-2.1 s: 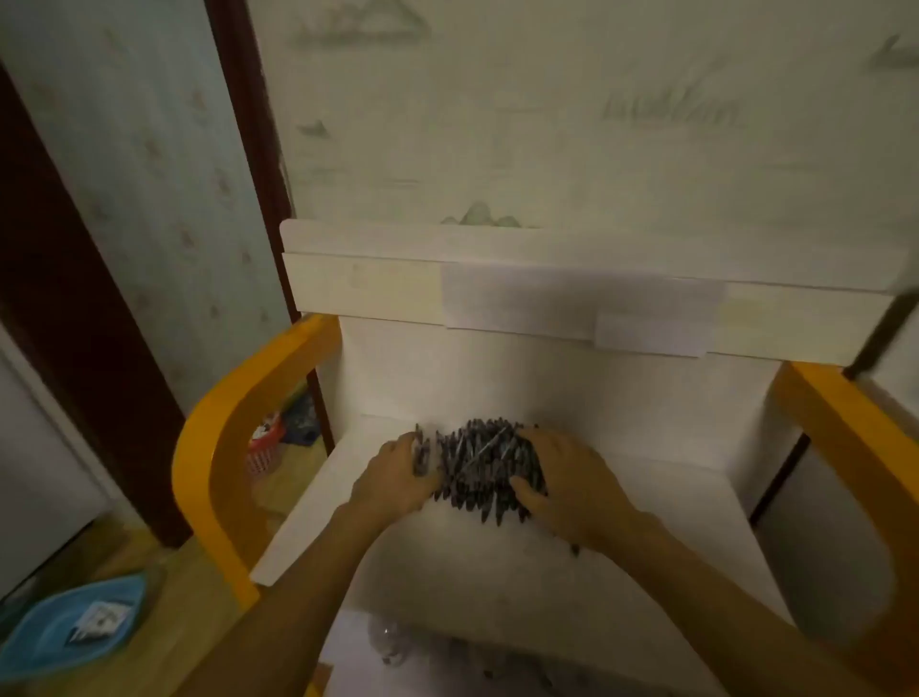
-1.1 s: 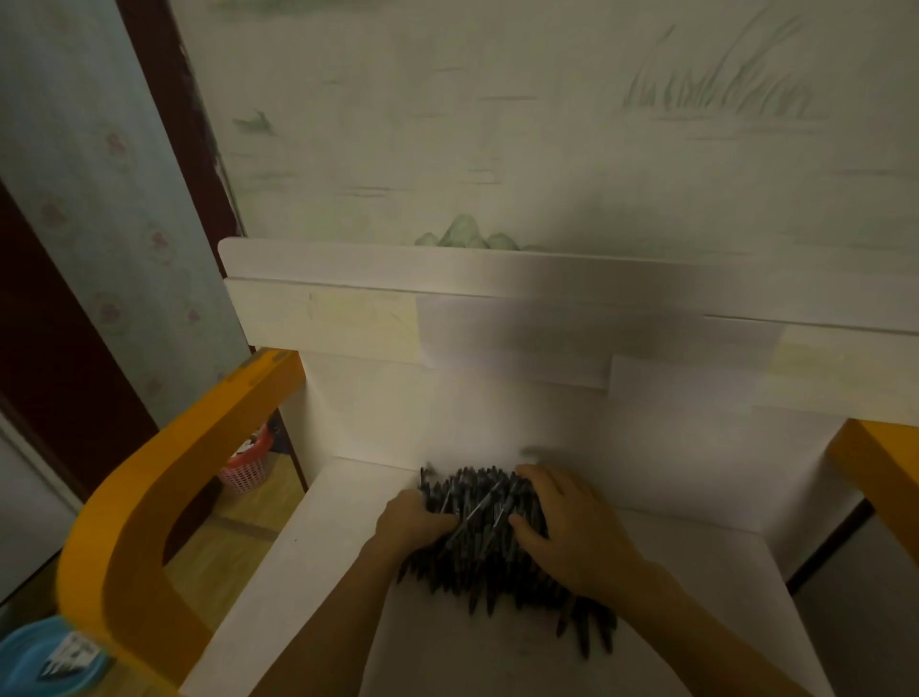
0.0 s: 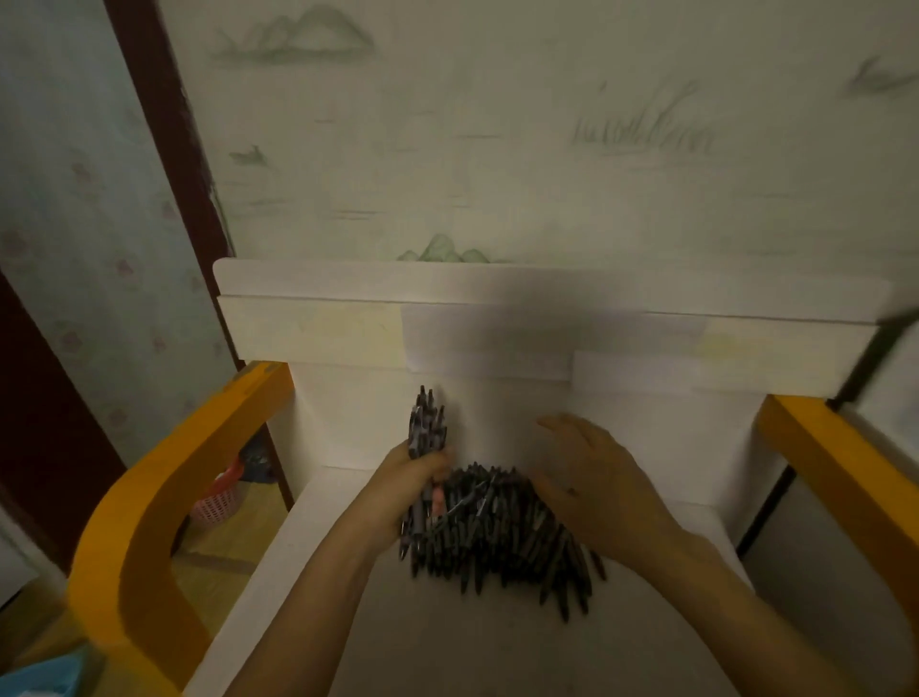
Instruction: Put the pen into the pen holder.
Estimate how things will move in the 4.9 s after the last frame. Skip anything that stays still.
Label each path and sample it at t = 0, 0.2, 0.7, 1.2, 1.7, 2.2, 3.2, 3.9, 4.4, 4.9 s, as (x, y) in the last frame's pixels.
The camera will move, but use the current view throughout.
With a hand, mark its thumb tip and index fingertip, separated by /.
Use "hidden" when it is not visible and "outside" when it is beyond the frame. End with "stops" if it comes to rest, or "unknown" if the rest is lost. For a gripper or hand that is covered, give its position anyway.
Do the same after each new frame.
bunch of black pens: (425, 457) (494, 441) outside hidden outside outside outside outside outside outside
left hand: (457, 454)/(447, 463) (544, 430)/(535, 433) outside unknown
right hand: (532, 463)/(544, 408) (625, 458)/(639, 390) outside unknown

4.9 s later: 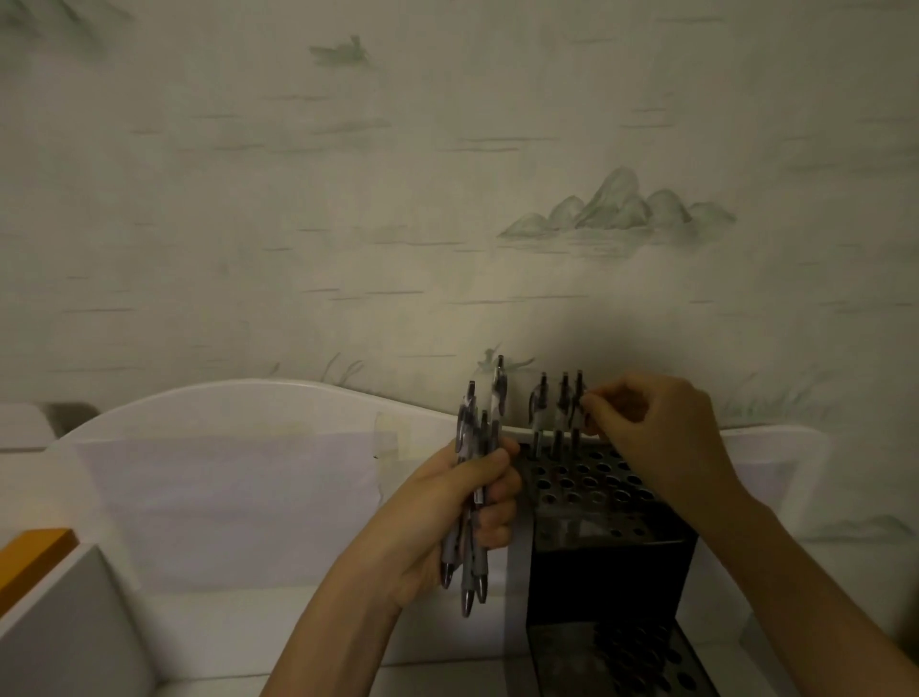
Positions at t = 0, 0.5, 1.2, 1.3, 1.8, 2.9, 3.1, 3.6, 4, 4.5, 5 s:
bunch of black pens: (474, 492) (510, 492) (497, 480) (497, 480) (520, 477) (492, 481) (494, 483) (523, 453) hidden hidden hidden
black click pen: (577, 411) (586, 410) (606, 409) stops
black click pen: hidden (558, 399) (614, 382) (605, 395) (603, 408) stops
black click pen: hidden hidden hidden hidden hidden (637, 384) (622, 407) stops
black click pen: hidden hidden hidden hidden hidden hidden hidden hidden (629, 357) (652, 381) (641, 409)
left hand: (511, 460)/(521, 453) (559, 467)/(574, 453) (535, 438)/(561, 432) (537, 445)/(564, 432) (563, 462)/(594, 439) (529, 456)/(567, 439) (530, 456)/(563, 444) (559, 455)/(585, 455) (536, 456)/(555, 446) stops
right hand: (583, 396)/(585, 394) (564, 396)/(558, 396) (617, 363)/(619, 351) (602, 382)/(602, 373) (599, 395)/(608, 377) (641, 351)/(644, 332) (618, 389)/(621, 371) (542, 432)/(552, 440) (668, 324)/(662, 314) (653, 351)/(659, 343) (634, 400)/(642, 394)

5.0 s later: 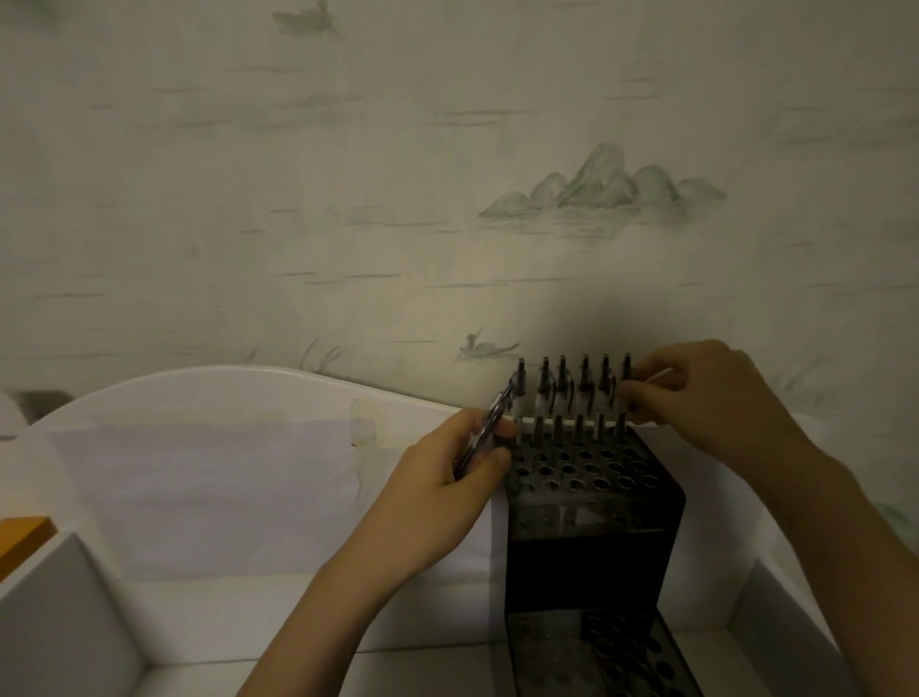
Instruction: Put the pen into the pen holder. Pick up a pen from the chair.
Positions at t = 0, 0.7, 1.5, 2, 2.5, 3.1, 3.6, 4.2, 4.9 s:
black click pen: (484, 431) (492, 429) (521, 402) (516, 410) hidden hidden hidden hidden hidden
left hand: (506, 446)/(525, 431) (517, 453)/(528, 439) (468, 479)/(463, 418) (462, 499)/(447, 428) (374, 565)/(346, 478) outside unknown
right hand: (616, 386)/(625, 379) (505, 419)/(507, 406) (521, 381)/(523, 376) (520, 394)/(522, 406) (415, 493)/(410, 429) outside unknown

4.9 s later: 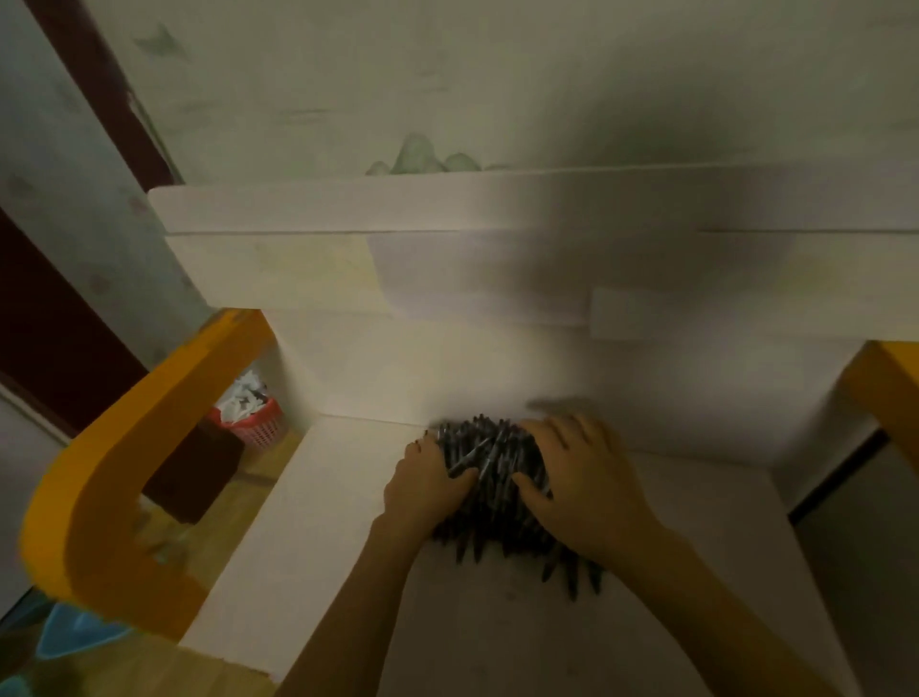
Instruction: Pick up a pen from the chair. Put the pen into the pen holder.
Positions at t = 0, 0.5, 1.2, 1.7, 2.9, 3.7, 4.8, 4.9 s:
bunch of black pens: (442, 453) (446, 449) (446, 426) (455, 409) hidden hidden outside outside
left hand: (485, 469)/(443, 442) (479, 465)/(461, 456) (454, 433)/(444, 432) (471, 413)/(469, 415) unknown
right hand: (514, 467)/(525, 418) (512, 465)/(528, 419) (521, 458)/(535, 424) (529, 452)/(557, 398) unknown

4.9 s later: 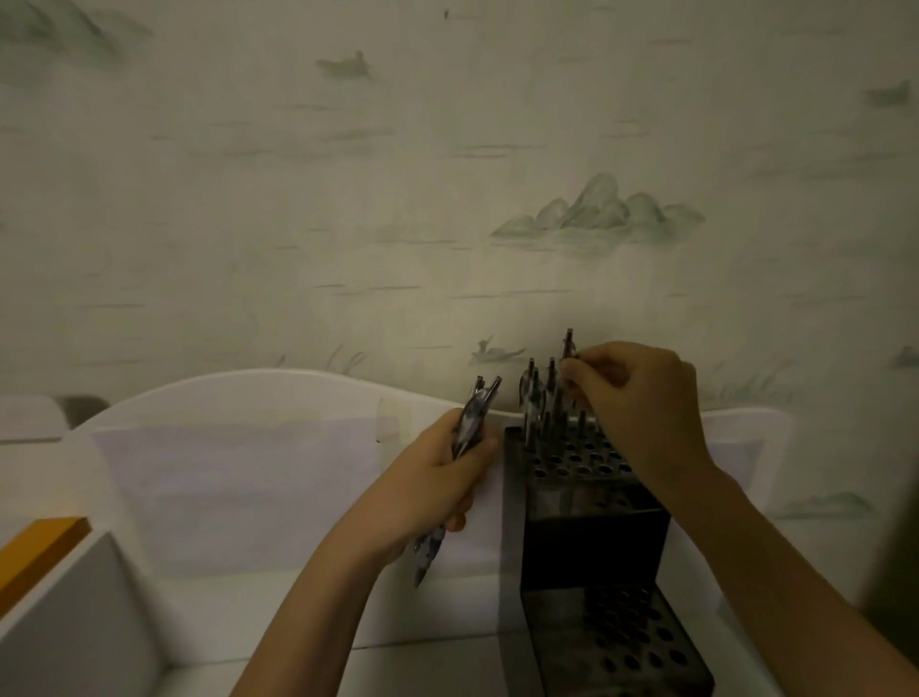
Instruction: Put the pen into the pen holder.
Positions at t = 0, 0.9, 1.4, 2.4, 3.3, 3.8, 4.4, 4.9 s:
bunch of black pens: (459, 467) (499, 478) (481, 476) (503, 476) (498, 450) (501, 456) hidden hidden
black click pen: (561, 385) (564, 410) stops
black click pen: hidden (530, 425) (620, 378) (584, 411) stops
black click pen: hidden hidden hidden (525, 427) (618, 382) (595, 409) stops
black click pen: hidden hidden hidden hidden hidden hidden (605, 397) (634, 379)
black click pen: hidden hidden hidden hidden hidden hidden (530, 438) (514, 424)
left hand: (491, 437)/(484, 451) (537, 458)/(543, 445) (517, 457)/(515, 464) (541, 464)/(547, 446) (513, 444)/(532, 437) (506, 459)/(534, 451) (542, 450)/(568, 443) (532, 425)/(537, 435)
right hand: (565, 360)/(567, 361) (526, 426)/(526, 431) (634, 344)/(637, 341) (515, 439)/(529, 437) (619, 352)/(620, 348) (591, 397)/(617, 378) (639, 378)/(629, 372) (651, 340)/(648, 334)

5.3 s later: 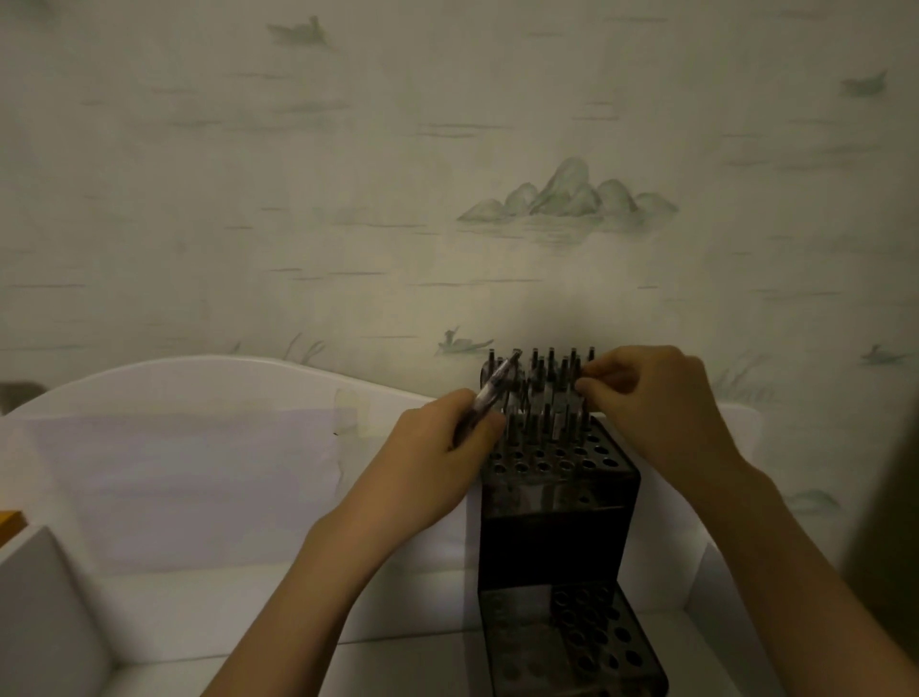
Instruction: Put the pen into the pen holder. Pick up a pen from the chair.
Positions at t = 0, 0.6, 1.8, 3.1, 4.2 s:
black click pen: (484, 398) (577, 362) hidden hidden hidden
left hand: (499, 409)/(487, 437) (525, 447)/(520, 421) (476, 494)/(449, 403) unknown
right hand: (577, 377)/(582, 362) (613, 338)/(612, 326) (512, 459)/(523, 390) unknown

